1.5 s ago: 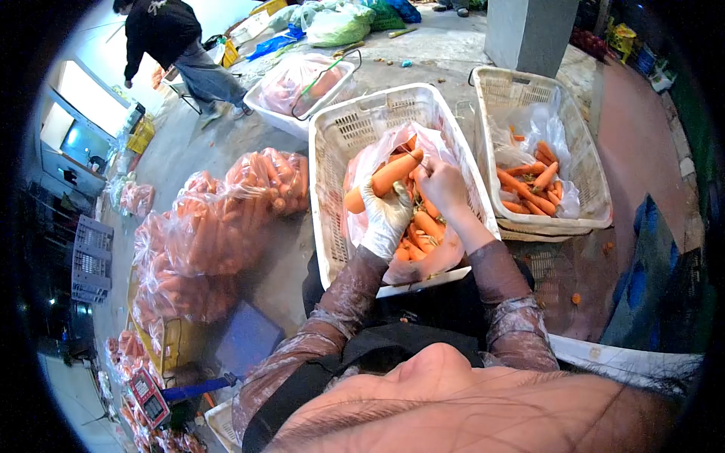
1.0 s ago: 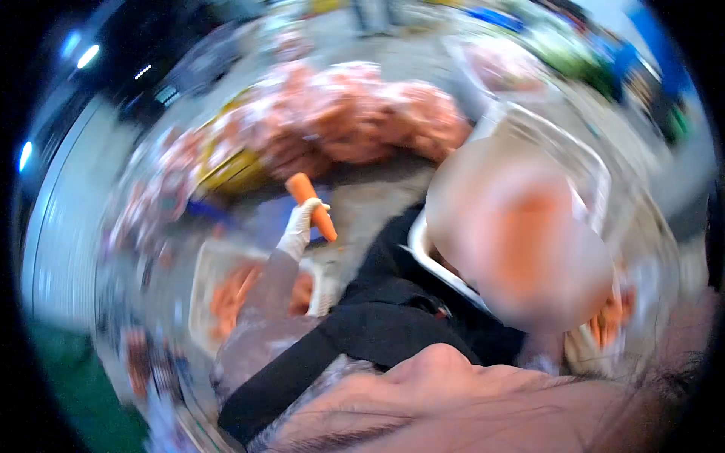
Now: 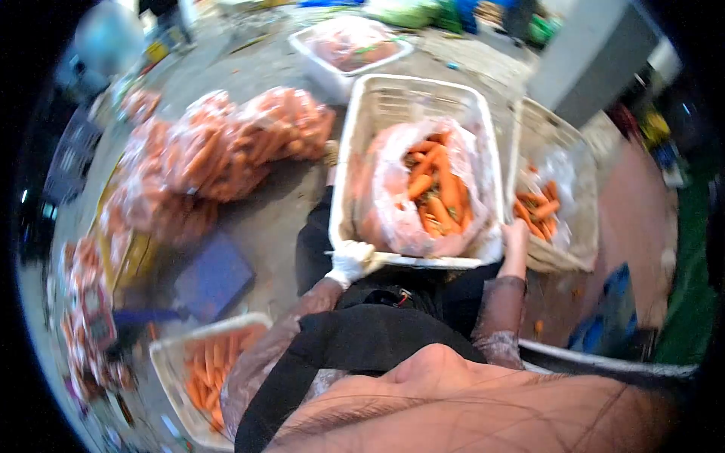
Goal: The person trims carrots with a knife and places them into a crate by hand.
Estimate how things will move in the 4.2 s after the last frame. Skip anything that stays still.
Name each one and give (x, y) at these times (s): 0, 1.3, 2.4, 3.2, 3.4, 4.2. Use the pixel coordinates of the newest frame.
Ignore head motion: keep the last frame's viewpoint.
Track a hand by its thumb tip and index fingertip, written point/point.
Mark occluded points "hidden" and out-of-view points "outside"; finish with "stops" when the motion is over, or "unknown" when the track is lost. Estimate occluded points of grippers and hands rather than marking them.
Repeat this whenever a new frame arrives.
knife: hidden (408, 136) (448, 111) (376, 169) (374, 179) hidden
white plastic crate with a bag of carrots: (417, 176) (395, 167) stops
long carrot: hidden hidden (398, 198) (370, 168) (367, 177) (280, 248)
left hand: (383, 260)/(369, 256) (303, 191)/(304, 186) (401, 200)/(391, 194) (388, 174)/(384, 159) (380, 186)/(375, 171) (256, 212)/(285, 223)
right hand: (500, 224)/(510, 225) (407, 162)/(408, 159) (433, 112)/(433, 113) (398, 168)/(402, 164) (393, 181)/(397, 177) (404, 163)/(412, 163)

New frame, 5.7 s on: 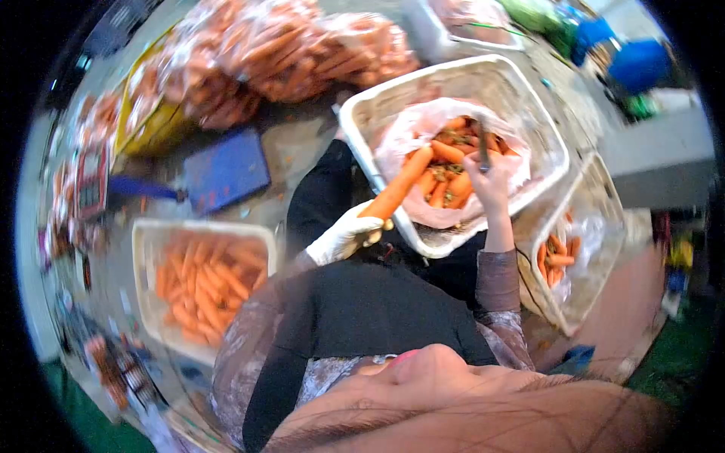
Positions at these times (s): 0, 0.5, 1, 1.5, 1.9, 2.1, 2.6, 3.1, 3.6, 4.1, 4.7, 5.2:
knife: (484, 145) (463, 174) (472, 172) (502, 183) (491, 171) (493, 176) (511, 172) (500, 165) (505, 165) (480, 184) (484, 167) (470, 171)
long carrot: (395, 190) (441, 198) (387, 188) hidden hidden hidden hidden hidden hidden hidden hidden hidden
large thick carrot: hidden (405, 163) (405, 163) (405, 163) (412, 166) (420, 164) (460, 178) (444, 180) (449, 162) (428, 183) (428, 162) (431, 160)
left hand: (381, 220)/(391, 209) (420, 211)/(430, 216) (384, 225)/(378, 192) (391, 199)/(394, 185) (416, 170)/(418, 145) (412, 172)/(408, 153) (439, 184)/(432, 168) (410, 166)/(419, 187) (416, 164)/(426, 141) (446, 189)/(437, 182) (421, 135)/(443, 148) (418, 157)/(426, 153)
right hand: (466, 158)/(468, 160) (478, 201)/(477, 200) (476, 192)/(480, 196) (496, 183)/(500, 188) (495, 190)/(500, 194) (496, 191)/(500, 195) (499, 185)/(484, 181) (490, 173)/(479, 187) (492, 177)/(479, 172) (480, 182)/(483, 187) (483, 173)/(484, 180) (468, 173)/(471, 178)

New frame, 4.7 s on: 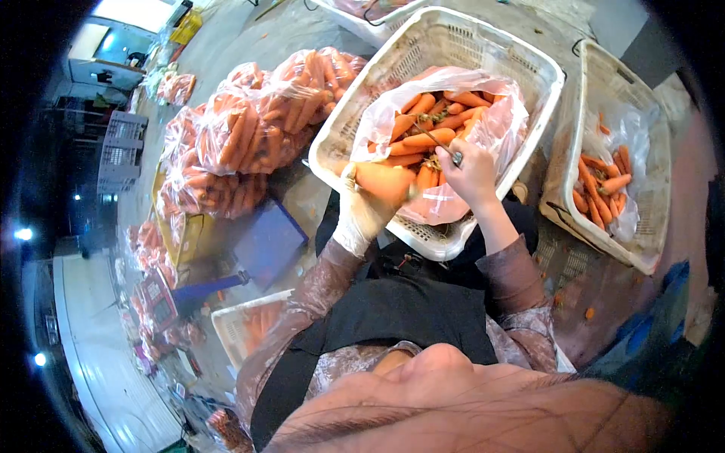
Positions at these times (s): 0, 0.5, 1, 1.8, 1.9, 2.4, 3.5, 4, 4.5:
knife: (443, 147) (426, 162) (408, 181) (383, 208) (387, 207) (394, 182) (386, 215) (391, 190) (414, 177)
large thick carrot: (377, 180) (384, 174) (408, 235) (366, 198) (370, 198) (366, 199) (370, 191) (369, 196) (364, 196)
left hand: (350, 163)/(384, 158) (359, 185)/(376, 169) (359, 230)/(398, 201) (341, 185)/(371, 184) (348, 185)/(376, 183) (343, 181)/(375, 187) (344, 178)/(372, 174) (346, 183)/(367, 176) (339, 181)/(364, 176)
right hand: (444, 155)/(452, 160) (423, 166)/(431, 169) (419, 189)/(424, 187) (394, 196)/(406, 192) (395, 194)/(407, 191) (415, 172)/(421, 175) (399, 194)/(408, 194) (409, 180)/(415, 182) (402, 176)/(415, 180)

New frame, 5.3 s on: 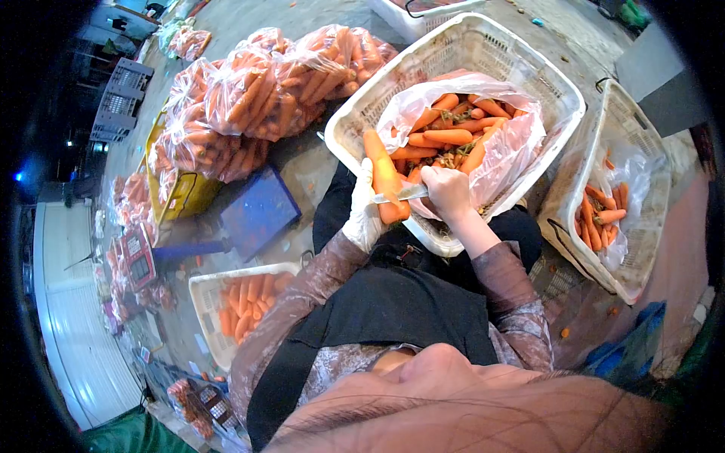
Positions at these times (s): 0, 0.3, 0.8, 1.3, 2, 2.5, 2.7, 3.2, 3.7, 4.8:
knife: (403, 195) (429, 167) (525, 148) (538, 142) (476, 134) (442, 154) (424, 146) (519, 139) (553, 146) (493, 131)
large thick carrot: (386, 177) (391, 183) (266, 270) hidden hidden hidden hidden hidden hidden hidden
slender carrot: hidden hidden hidden (418, 139) (406, 147) (393, 135) (391, 151) hidden hidden hidden
pair of carrots: hidden hidden hidden hidden hidden hidden hidden hidden (440, 138) (408, 173)
left hand: (363, 158)/(395, 163) (367, 163)/(392, 163) (280, 259)/(287, 255) (436, 142)/(436, 124) (386, 116)/(423, 131) (361, 125)/(385, 121) (370, 135)/(384, 135) (260, 279)/(246, 267) (435, 149)/(455, 124) (376, 188)/(432, 186)
right hand: (421, 179)/(428, 183) (430, 168)/(436, 171) (497, 142)/(506, 158) (508, 137)/(516, 153) (482, 146)/(486, 151) (439, 156)/(441, 157) (427, 168)/(428, 171) (490, 141)/(497, 156) (526, 135)/(529, 145) (465, 139)/(468, 150)

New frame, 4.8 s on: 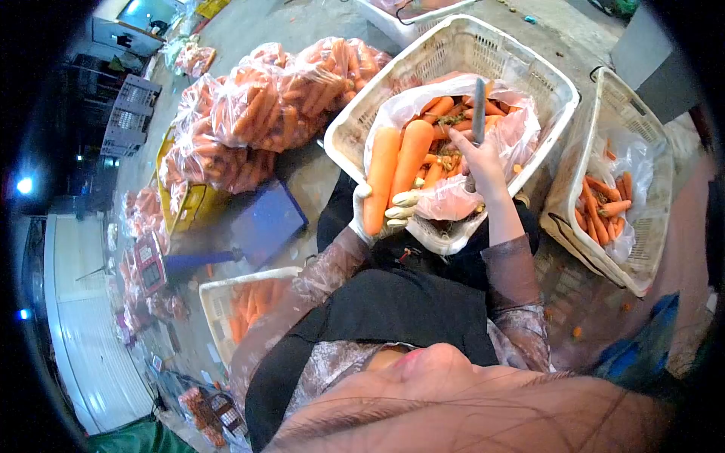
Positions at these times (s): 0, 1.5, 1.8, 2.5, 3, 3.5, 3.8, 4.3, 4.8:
knife: (478, 125) (417, 175) (469, 140) (460, 137) (399, 194) (418, 163) (458, 145) (456, 140) (456, 133)
pair of carrots: (395, 170) (395, 161) (391, 157) (295, 243) (321, 202) (366, 173) (319, 201) hidden hidden
left hand: (365, 185)/(421, 182) (385, 148)/(406, 147) (375, 151)/(414, 149) (284, 252)/(279, 225) (308, 223)/(294, 202) (347, 196)/(336, 170) (304, 222)/(296, 207) (385, 204)/(393, 181) (398, 143)/(401, 138)
right hand: (450, 134)/(455, 145) (435, 163)/(441, 167) (476, 154)/(484, 155) (469, 157)/(480, 159) (410, 189)/(422, 191) (450, 163)/(453, 166) (473, 164)/(482, 163) (466, 153)/(475, 156) (469, 150)/(479, 155)

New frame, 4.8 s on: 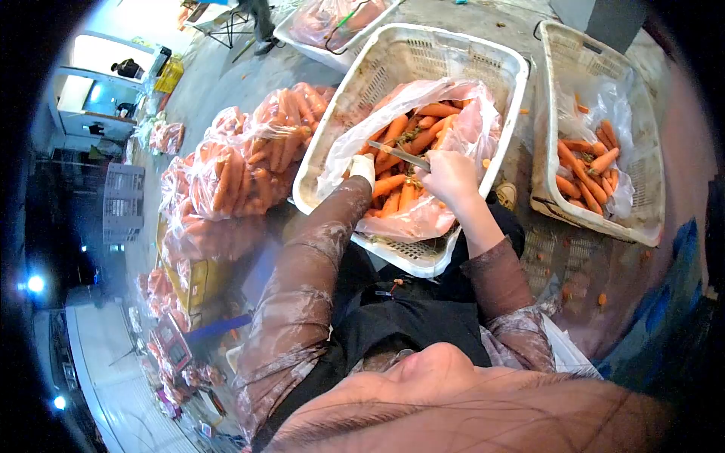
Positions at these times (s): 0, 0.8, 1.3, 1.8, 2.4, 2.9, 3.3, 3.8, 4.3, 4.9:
knife: (403, 156) (384, 178) (391, 179) (399, 180) (386, 169) (406, 159) (422, 157) (379, 183) (409, 162) (413, 163)
long carrot: hidden (336, 213) (368, 215) (319, 207) (286, 266) hidden hidden hidden hidden hidden
left hand: (363, 177)/(366, 170) (317, 201)/(324, 180) (388, 227)/(380, 207) (297, 227)/(305, 202) (264, 270)/(268, 254) (337, 266)/(341, 258) (387, 179)/(384, 169) (343, 174)/(363, 167) (347, 192)/(366, 193) (346, 200)/(361, 179)
right hand: (421, 168)/(434, 169) (392, 183)/(405, 184) (428, 183)/(433, 182) (383, 178)/(396, 185) (382, 194)/(395, 200) (391, 172)/(406, 179) (405, 162)/(418, 169) (397, 185)/(406, 184) (398, 168)/(408, 172) (399, 166)/(410, 172)

